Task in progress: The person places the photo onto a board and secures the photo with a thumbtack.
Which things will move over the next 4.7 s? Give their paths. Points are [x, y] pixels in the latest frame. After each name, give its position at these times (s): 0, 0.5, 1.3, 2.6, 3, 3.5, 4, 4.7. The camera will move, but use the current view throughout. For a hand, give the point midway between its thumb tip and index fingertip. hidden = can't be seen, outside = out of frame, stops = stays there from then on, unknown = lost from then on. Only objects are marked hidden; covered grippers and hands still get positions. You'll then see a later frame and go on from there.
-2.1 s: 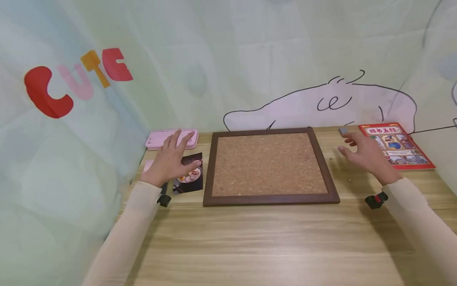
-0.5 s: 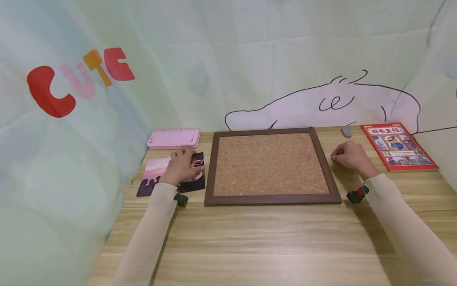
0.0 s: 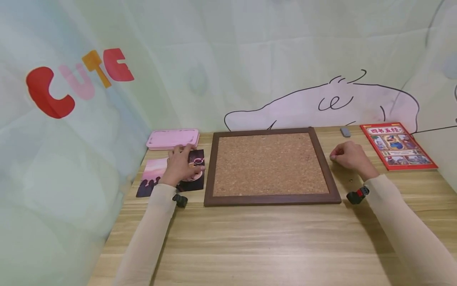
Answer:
dark ramen photo: [193, 171] [189, 176] [189, 164] [232, 164] [234, 164] stops
small metal thumbtack: [331, 158] [331, 155] [329, 150] [296, 145] [279, 143] [267, 144] [257, 145] [246, 147]
left hand: [192, 157] [185, 153] [181, 139] [219, 142] [220, 144] [224, 146] stops
right hand: [321, 157] [322, 155] [319, 150] [287, 144] [269, 142] [258, 144] [248, 144] [238, 146]

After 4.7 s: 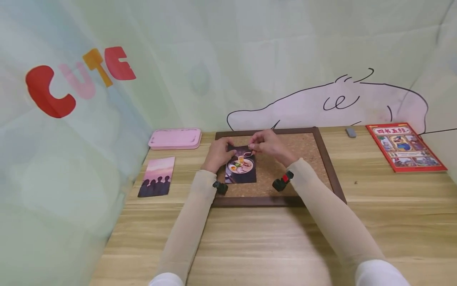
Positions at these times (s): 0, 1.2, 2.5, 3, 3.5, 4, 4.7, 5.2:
small metal thumbtack: [249, 147] [241, 151] stops
right hand: [241, 146] [233, 151] [232, 150] [233, 149] [234, 151] [235, 151] [238, 149] [254, 149]

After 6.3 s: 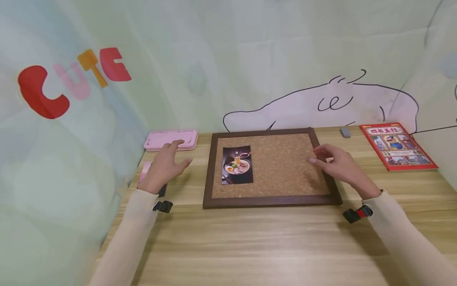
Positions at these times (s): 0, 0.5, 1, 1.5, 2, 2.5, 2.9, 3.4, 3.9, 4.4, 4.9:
pink sunset silhouette photo: [146, 171] [146, 171] [146, 171] [155, 177] [155, 176] [155, 176] [159, 176] [162, 169] [179, 158] [205, 151] [228, 153]
small metal thumbtack: [351, 182] [351, 182] [351, 182] [351, 182] [350, 180] [350, 180] [350, 174] [348, 164] [340, 154] [329, 147] [318, 142]
left hand: [179, 150] [160, 159] [149, 169] [144, 174] [144, 176] [143, 176] [142, 174] [144, 164] [162, 155] [187, 149] [210, 148]
right hand: [302, 155] [316, 157] [333, 164] [342, 178] [340, 179] [340, 179] [341, 174] [337, 165] [329, 155] [319, 148] [308, 141]

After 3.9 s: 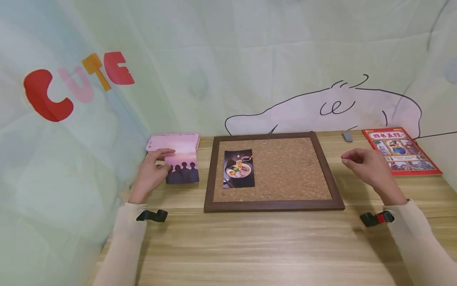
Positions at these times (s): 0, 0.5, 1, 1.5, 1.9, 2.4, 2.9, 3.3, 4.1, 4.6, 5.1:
pink sunset silhouette photo: [181, 162] [207, 155] [230, 157] [250, 155] [261, 155] [276, 156] [286, 160] [295, 162] [303, 165] stops
small metal thumbtack: [342, 158] [331, 151] [320, 146] [311, 144] [307, 143] [306, 142] [304, 143] [303, 145] [302, 147] [302, 149] [297, 150]
left hand: [164, 158] [189, 151] [212, 151] [230, 149] [242, 148] [257, 149] [267, 153] [275, 154] [281, 157] stops
right hand: [331, 159] [321, 152] [310, 145] [302, 143] [297, 142] [296, 142] [295, 144] [292, 145] [292, 146] [293, 149] [290, 151]

